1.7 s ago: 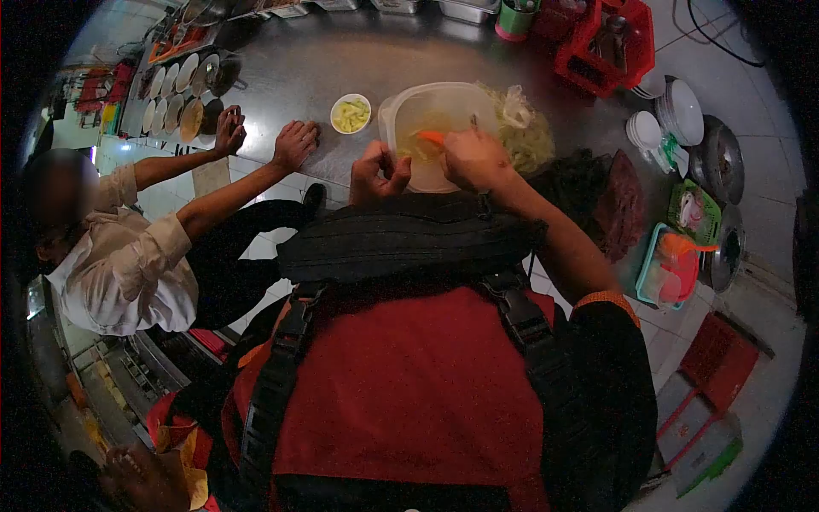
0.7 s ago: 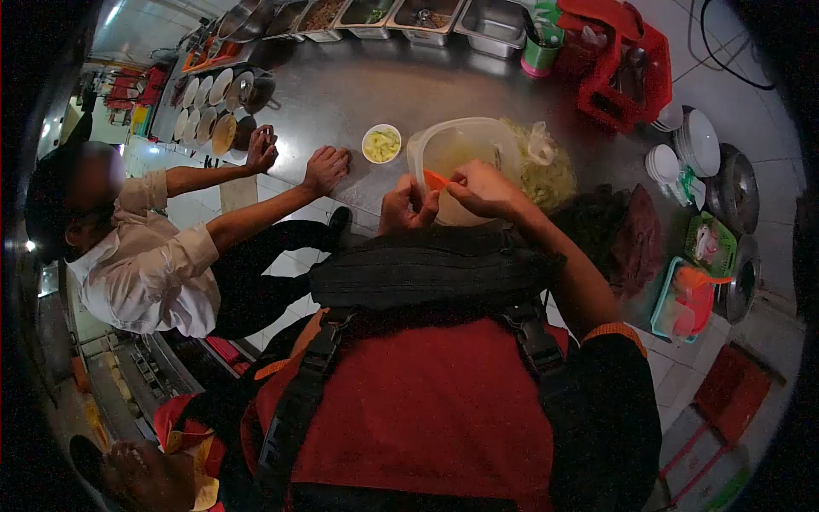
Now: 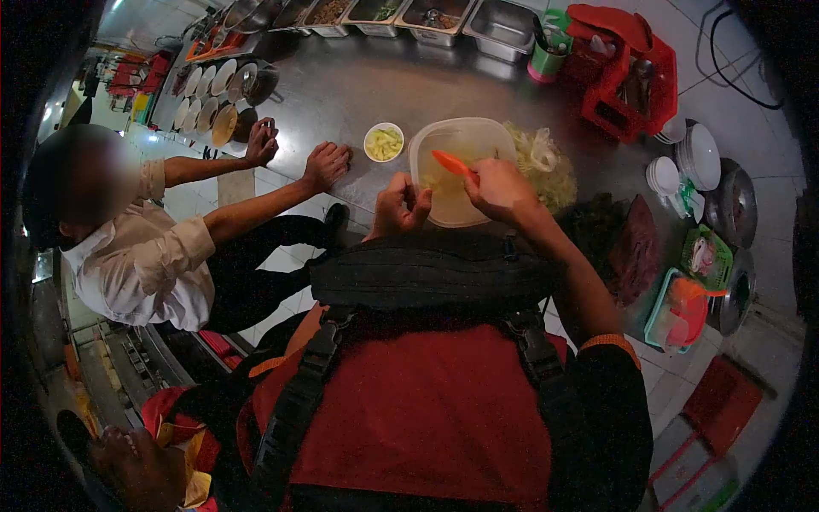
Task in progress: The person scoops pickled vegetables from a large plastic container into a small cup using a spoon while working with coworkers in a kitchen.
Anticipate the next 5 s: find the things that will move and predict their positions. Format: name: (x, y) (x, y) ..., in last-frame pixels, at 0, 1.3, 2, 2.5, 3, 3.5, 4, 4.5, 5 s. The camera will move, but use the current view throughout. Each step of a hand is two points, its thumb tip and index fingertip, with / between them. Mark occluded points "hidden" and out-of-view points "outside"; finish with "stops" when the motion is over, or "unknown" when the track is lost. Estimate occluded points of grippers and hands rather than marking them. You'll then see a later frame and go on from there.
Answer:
orange plastic spoon: (458, 168) (446, 186) (446, 179) (454, 169) (465, 171) (453, 186) (441, 189) (457, 184) (455, 172)
left hand: (432, 188)/(413, 192) (435, 196)/(416, 199) (418, 178)/(407, 183) (424, 187)/(410, 191) (431, 192)/(415, 195) (435, 196)/(418, 197) (432, 192)/(417, 193) (418, 174)/(413, 182) (411, 163)/(415, 174)
right hand: (467, 178)/(474, 183) (457, 191)/(467, 193) (470, 177)/(470, 181) (469, 177)/(477, 175) (479, 183)/(487, 181) (467, 202)/(478, 205) (451, 194)/(462, 204) (488, 191)/(481, 210) (492, 185)/(482, 203)

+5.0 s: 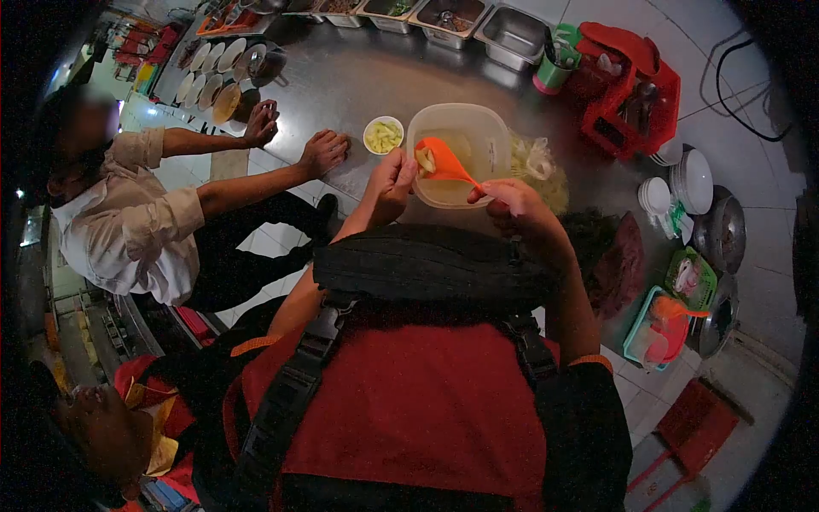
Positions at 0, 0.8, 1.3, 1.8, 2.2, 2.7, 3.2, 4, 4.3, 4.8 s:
large translucent plastic container: (458, 155) (451, 153) (444, 154) (455, 135) (466, 108) (471, 102) stops
orange plastic spoon: (453, 168) (453, 177) (450, 174) (478, 130) (482, 95) (475, 97) (452, 117) (447, 95) (418, 119) (419, 113)
small white cup of pickles: (384, 136) (384, 136) (384, 136) (384, 136) (384, 136) (384, 136) (387, 134) (395, 117) (390, 120) (391, 126)
left hand: (410, 156)/(413, 167) (410, 166)/(407, 179) (404, 160)/(405, 178) (409, 130)/(410, 145) (425, 101)/(420, 114) (378, 150)/(348, 128) (399, 156)/(370, 113) (404, 138)/(378, 78) (406, 142)/(367, 77) (404, 149)/(365, 85)
right hand: (488, 184)/(476, 202) (491, 192)/(481, 208) (491, 185)/(478, 202) (514, 153)/(512, 176) (504, 121)/(503, 146) (496, 122)/(495, 145) (466, 126)/(477, 147) (479, 123)/(485, 148) (443, 152)/(453, 167) (444, 154)/(453, 169)

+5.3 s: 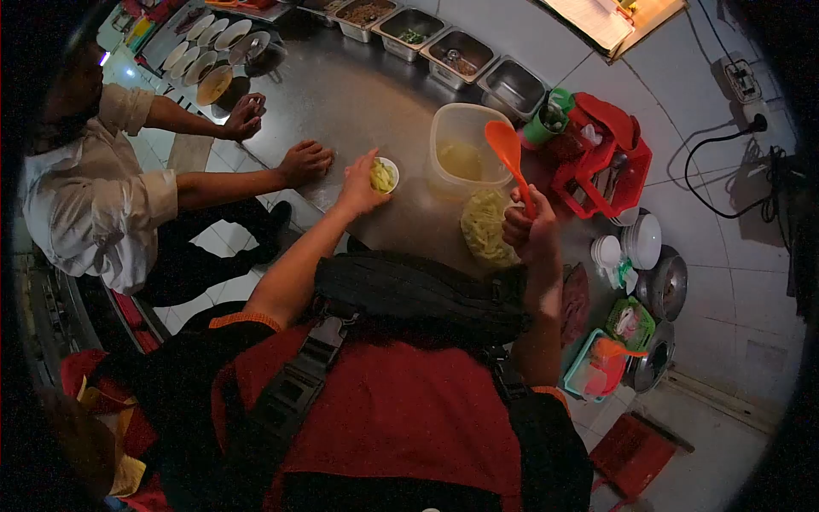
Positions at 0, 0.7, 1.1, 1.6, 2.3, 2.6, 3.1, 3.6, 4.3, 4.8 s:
large translucent plastic container: (470, 150) (472, 160) (471, 200) (475, 206) (478, 196) (478, 197) (477, 200) (479, 193) (469, 164) (457, 166)
orange plastic spoon: (512, 159) (500, 167) (471, 188) (462, 202) (447, 210) (446, 204) (439, 203) (450, 199) (484, 195) (457, 174)
left hand: (388, 193)/(375, 146) (436, 157)/(424, 158) (433, 192)/(419, 191) (438, 206)/(423, 201) (441, 196)/(428, 194) (436, 191)/(428, 195) (432, 194)/(422, 196) (434, 181)/(425, 187) (430, 156)/(425, 163) (395, 196)/(400, 193)
right hand: (533, 183)/(520, 195) (509, 200)/(507, 195) (482, 215)/(485, 210) (465, 221)/(473, 224) (452, 218)/(455, 220) (455, 215)/(459, 217) (449, 209)/(451, 215) (470, 210)/(465, 212) (510, 218)/(497, 216) (487, 197)/(469, 200)

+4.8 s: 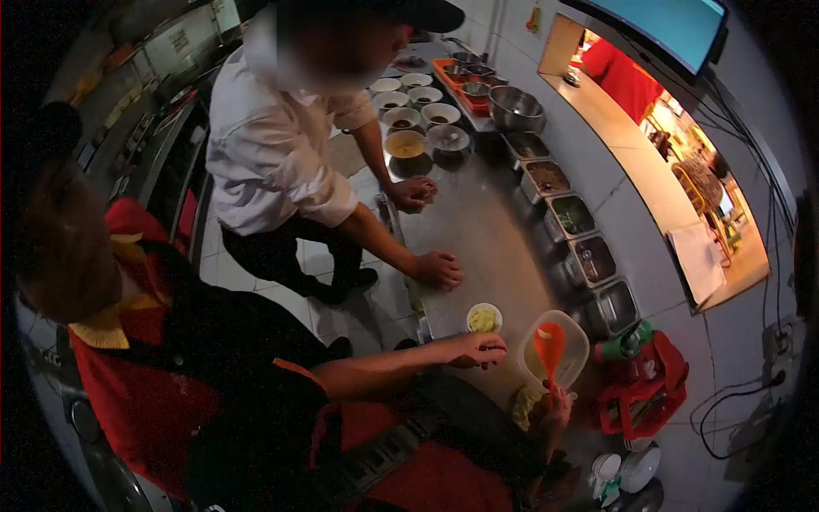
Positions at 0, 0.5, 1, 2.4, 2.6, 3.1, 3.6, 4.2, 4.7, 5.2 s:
large translucent plastic container: (553, 351) (553, 351) (553, 351) (553, 351) (553, 351) (553, 351) (552, 358) (577, 372) (561, 384) (555, 387)
orange plastic spoon: (550, 357) (502, 337) (490, 337) (576, 371) (574, 368) (608, 351) (590, 363) (611, 392) (571, 393) (543, 385)
left hand: (502, 348)/(503, 347) (465, 319)/(463, 324) (446, 322)/(444, 327) (506, 349)/(500, 353) (451, 359)/(451, 341) (517, 330)/(524, 311) (532, 341)/(523, 340) (549, 347)/(536, 344) (539, 361)/(526, 356) (536, 367)/(524, 360)
right hand: (560, 385)/(546, 380) (520, 370)/(509, 363) (487, 360)/(491, 352) (571, 399)/(576, 396) (574, 399)/(575, 395) (609, 385)/(608, 383) (588, 393)/(585, 390) (610, 405)/(610, 399) (567, 398)/(571, 390) (548, 393)/(548, 390)

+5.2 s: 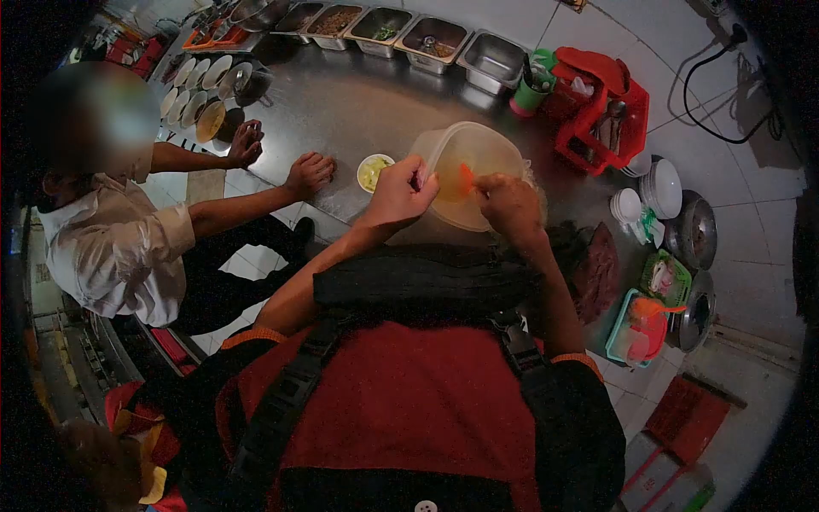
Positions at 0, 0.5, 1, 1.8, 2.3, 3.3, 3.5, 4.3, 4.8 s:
large translucent plastic container: (471, 175) (468, 165) (467, 156) (472, 166) (473, 165) (475, 164) (485, 176) (504, 131) (543, 125)
orange plastic spoon: (470, 182) (472, 172) (488, 195) (492, 199) hidden hidden (515, 208) (569, 154) (618, 182)
left hand: (436, 174)/(418, 178) (429, 165)/(414, 173) (427, 161)/(419, 174) (426, 162)/(422, 180) (123, 459)/(136, 392) (115, 406)/(297, 331) (283, 163)/(338, 190) (355, 263)/(352, 256) (350, 268)/(353, 274)
right hand: (481, 185)/(481, 181) (495, 183)/(491, 174) (491, 186)/(489, 173) (500, 187)/(498, 180) unknown

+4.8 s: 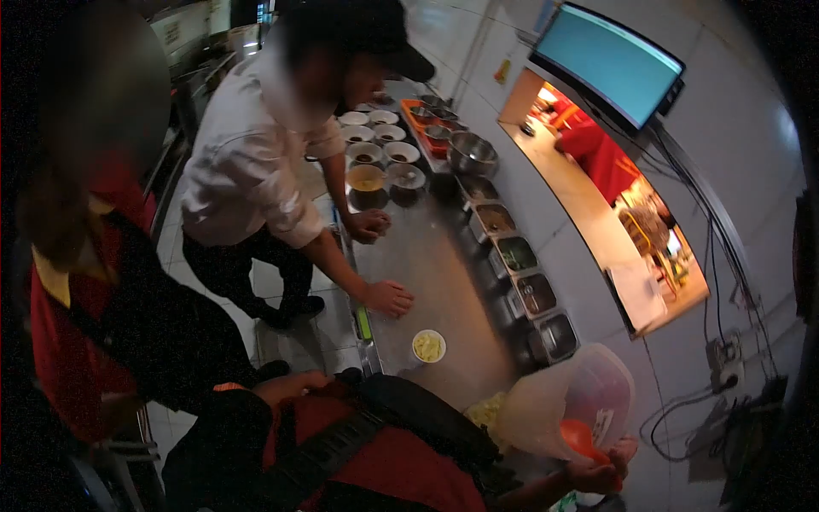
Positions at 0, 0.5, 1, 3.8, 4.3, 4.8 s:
large translucent plastic container: (569, 404) (586, 428) (591, 424) hidden hidden (566, 430)
orange plastic spoon: (587, 447) (595, 469) (597, 465) hidden hidden (574, 468)
left hand: (334, 373)/(329, 376) (333, 376)/(326, 377) (327, 381)/(319, 381) (317, 389)/(308, 389) (318, 385)/(313, 385) (423, 374)/(433, 386)
right hand: (614, 466)/(606, 449) (624, 501)/(617, 481) (620, 491)/(610, 479) unknown

